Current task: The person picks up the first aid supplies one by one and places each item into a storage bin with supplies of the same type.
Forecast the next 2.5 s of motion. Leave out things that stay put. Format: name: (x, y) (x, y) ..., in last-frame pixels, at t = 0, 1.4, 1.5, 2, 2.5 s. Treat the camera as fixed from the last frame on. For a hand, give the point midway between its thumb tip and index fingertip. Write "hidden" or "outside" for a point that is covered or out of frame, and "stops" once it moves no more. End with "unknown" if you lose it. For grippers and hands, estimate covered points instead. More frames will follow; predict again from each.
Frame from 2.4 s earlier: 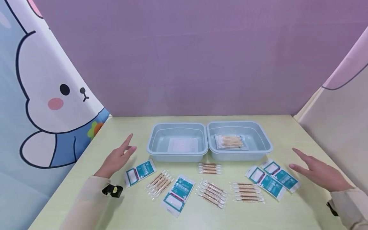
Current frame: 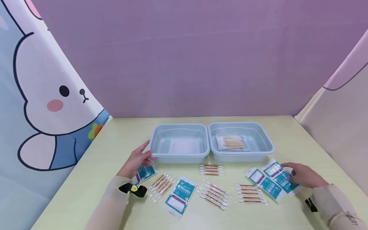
teal and white bandage packet: (281, 177) (280, 153) (275, 151) (253, 146) (223, 134)
right hand: (284, 173) (285, 146) (280, 145) (255, 139) (226, 129)

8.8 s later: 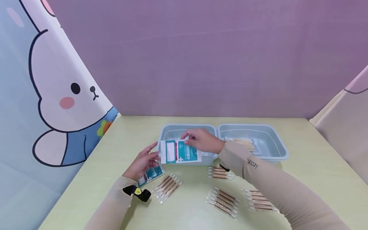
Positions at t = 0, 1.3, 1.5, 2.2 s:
teal and white bandage packet: (181, 152) (186, 129) (186, 132) (186, 140)
right hand: (181, 143) (188, 122) (188, 123) (187, 133)

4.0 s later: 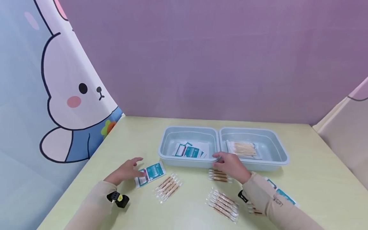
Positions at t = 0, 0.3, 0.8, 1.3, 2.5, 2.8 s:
teal and white bandage packet: (150, 174) (150, 173) (150, 172) (145, 171) (146, 136) (156, 141)
left hand: (143, 166) (140, 171) (138, 176) (133, 168) (136, 133) (146, 132)

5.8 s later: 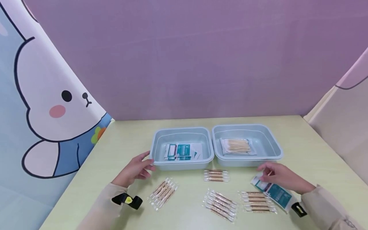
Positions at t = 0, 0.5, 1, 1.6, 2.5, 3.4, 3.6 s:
teal and white bandage packet: (274, 192) (273, 191) (272, 192) (262, 185) (244, 175) (204, 147) (196, 142)
right hand: (257, 176) (272, 185) (274, 188) unknown

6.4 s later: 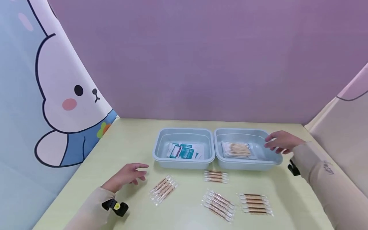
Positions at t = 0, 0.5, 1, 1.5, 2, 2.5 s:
clear pack of brown iodine swabs: (164, 190) (164, 190) (165, 189) (170, 185) (188, 169) (202, 154)

